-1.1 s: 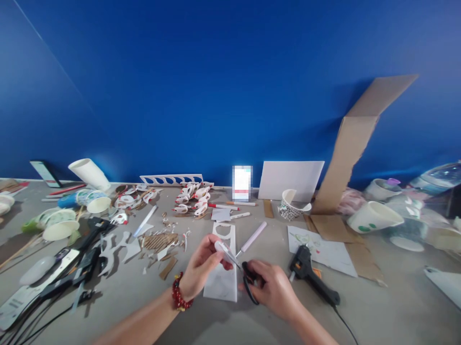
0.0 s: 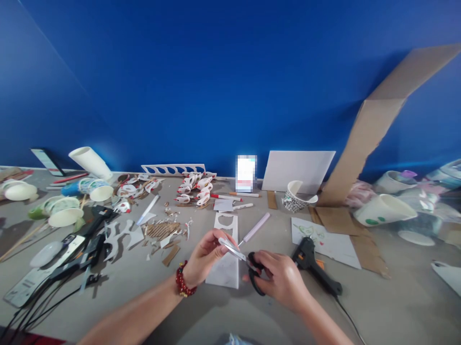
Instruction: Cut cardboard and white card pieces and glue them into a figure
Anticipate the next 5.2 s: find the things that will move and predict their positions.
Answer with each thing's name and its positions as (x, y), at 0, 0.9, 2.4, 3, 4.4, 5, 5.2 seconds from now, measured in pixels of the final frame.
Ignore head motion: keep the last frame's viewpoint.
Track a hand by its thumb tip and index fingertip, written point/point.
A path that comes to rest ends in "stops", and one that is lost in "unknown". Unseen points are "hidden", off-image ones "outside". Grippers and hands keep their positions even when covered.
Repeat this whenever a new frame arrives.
left hand: (227, 247)/(227, 245) (226, 248)/(229, 245) (226, 250)/(230, 247) (227, 249)/(231, 245) (225, 243)/(222, 238) (225, 240)/(222, 233) (228, 243)/(225, 234)
right hand: (249, 272)/(258, 273) (259, 276)/(266, 278) (253, 272)/(270, 279) (256, 272)/(267, 278) (250, 267)/(266, 270) (247, 265)/(259, 271) (246, 266)/(259, 272)

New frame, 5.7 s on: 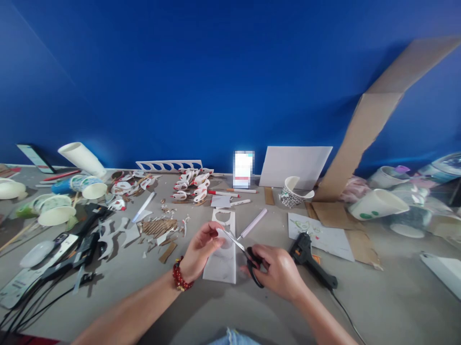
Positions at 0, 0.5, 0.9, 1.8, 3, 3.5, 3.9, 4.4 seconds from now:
black-handled scissors: (246, 254) (247, 256) (250, 254) (250, 258) (251, 254) (255, 259) (259, 257) (242, 260)
white teardrop-shaped card piece: (223, 237) (224, 238) (225, 239) (225, 241) (223, 237) (233, 253) (238, 254) (221, 242)
left hand: (223, 239)/(222, 232) (223, 240)/(222, 235) (222, 241)/(223, 235) (223, 244)/(225, 240) (222, 238)/(219, 234) (232, 249)/(234, 242) (230, 248)/(243, 252) (222, 239)/(223, 238)
right hand: (247, 264)/(260, 269) (250, 267)/(263, 271) (250, 265)/(264, 270) (252, 267)/(267, 271) (249, 263)/(266, 269) (246, 264)/(249, 256) (243, 260)/(249, 261) (236, 273)/(253, 275)

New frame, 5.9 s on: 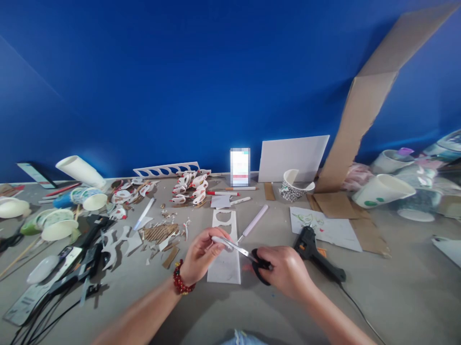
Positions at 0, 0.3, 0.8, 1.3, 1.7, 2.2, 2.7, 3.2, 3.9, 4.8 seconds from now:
left hand: (222, 243)/(226, 243) (223, 244)/(227, 244) (223, 244)/(227, 244) (223, 240)/(221, 237) (225, 242)/(220, 237) (225, 243)/(220, 238) (223, 242)/(218, 237) (222, 241)/(217, 236) (220, 239)/(216, 234) (221, 237)/(218, 231)
right hand: (249, 262)/(267, 271) (249, 268)/(266, 271) (252, 259)/(269, 269) (245, 260)/(256, 267) (248, 262)/(259, 266) (251, 259)/(261, 265) (248, 261)/(262, 267) (249, 257)/(265, 268) (248, 258)/(264, 268) (251, 257)/(262, 262)

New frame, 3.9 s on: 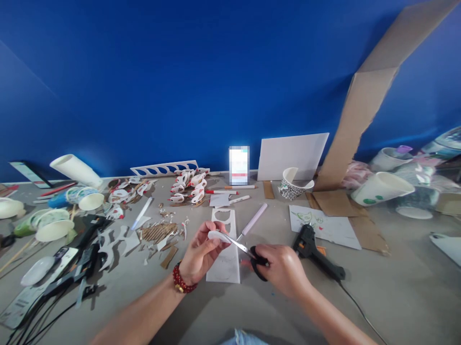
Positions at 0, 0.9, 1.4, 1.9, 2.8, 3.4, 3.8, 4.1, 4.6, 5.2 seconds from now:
black-handled scissors: (250, 253) (248, 249) (248, 249) (249, 250) (251, 249) (256, 247) (252, 256) (252, 258) (251, 257) (257, 261)
white teardrop-shaped card piece: (218, 237) (215, 235) (216, 237) (218, 238) (218, 239) (228, 242) (225, 243) (225, 243) (225, 243) (226, 247)
left hand: (219, 239)/(215, 234) (220, 236)/(217, 230) (222, 237)/(218, 231) (223, 237)/(219, 232) (223, 237)/(219, 233) (230, 246)/(228, 247) (225, 245)/(229, 241) (226, 246)/(230, 242) (226, 246)/(229, 241) (224, 250)/(230, 247)
right hand: (248, 257)/(263, 267) (250, 256)/(261, 261) (251, 255)/(260, 260) (255, 255)/(261, 261) (257, 254)/(263, 263) (246, 253)/(254, 259) (244, 270)/(261, 273) (244, 275)/(260, 274) (243, 271)/(264, 275) (246, 276)/(268, 272)

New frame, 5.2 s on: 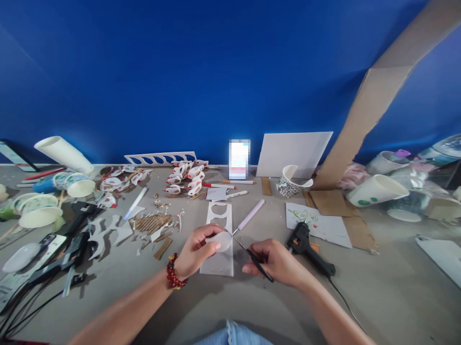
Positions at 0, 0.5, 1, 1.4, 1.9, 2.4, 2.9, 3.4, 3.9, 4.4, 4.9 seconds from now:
black-handled scissors: (252, 256) (253, 256) (257, 247) (254, 247) (256, 249) (253, 256) (258, 250) (261, 246) (263, 241) (260, 244) (269, 230)
white teardrop-shaped card piece: (222, 241) (222, 242) (223, 243) (229, 250) (231, 247) (228, 262) (232, 249) (231, 247) (233, 250) (235, 257) (241, 234)
left hand: (221, 244)/(226, 241) (221, 244)/(227, 240) (224, 246)/(225, 246) (231, 255)/(226, 255) (227, 237)/(229, 243) (236, 261)/(239, 255) (236, 251)/(236, 241) (234, 251)/(231, 241) (236, 264)/(235, 241) (237, 273)/(240, 249) (226, 281)/(230, 225)
right hand: (241, 270)/(262, 267) (242, 269)/(264, 268) (245, 255)/(267, 261) (239, 258)/(244, 257) (240, 261)/(244, 255) (236, 268)/(240, 256) (242, 256)/(246, 247) (243, 251)/(246, 244) (244, 250)/(249, 243) (246, 256)/(247, 251) (251, 236)/(256, 237)

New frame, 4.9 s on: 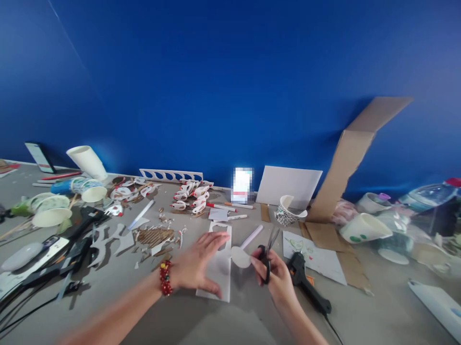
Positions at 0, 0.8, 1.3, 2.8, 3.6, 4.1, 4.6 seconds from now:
black-handled scissors: (267, 254) (290, 249) (256, 246) (259, 264) (256, 266) (255, 255) (256, 255)
white teardrop-shaped card piece: (240, 257) (259, 243) (235, 249) (223, 257) (223, 257) hidden hidden
white card strip with cut-out holes: (218, 262) (256, 257) (258, 245) stops
lilac craft knife: (251, 238) (265, 227) stops
small white card scrap: hidden hidden hidden hidden (165, 244) (226, 261) (231, 272)
left hand: (223, 304)/(231, 245) (261, 295)/(257, 248) (228, 261)/(226, 230) (174, 223)/(178, 223) (165, 241)/(162, 245) (226, 257)/(227, 255) (234, 259)/(237, 261)
right hand: (250, 258)/(254, 261) (272, 246)/(275, 247) (242, 248)/(250, 249) (248, 268)/(247, 265) (244, 270)/(244, 268) (239, 270)/(237, 252) (238, 263)/(243, 257)

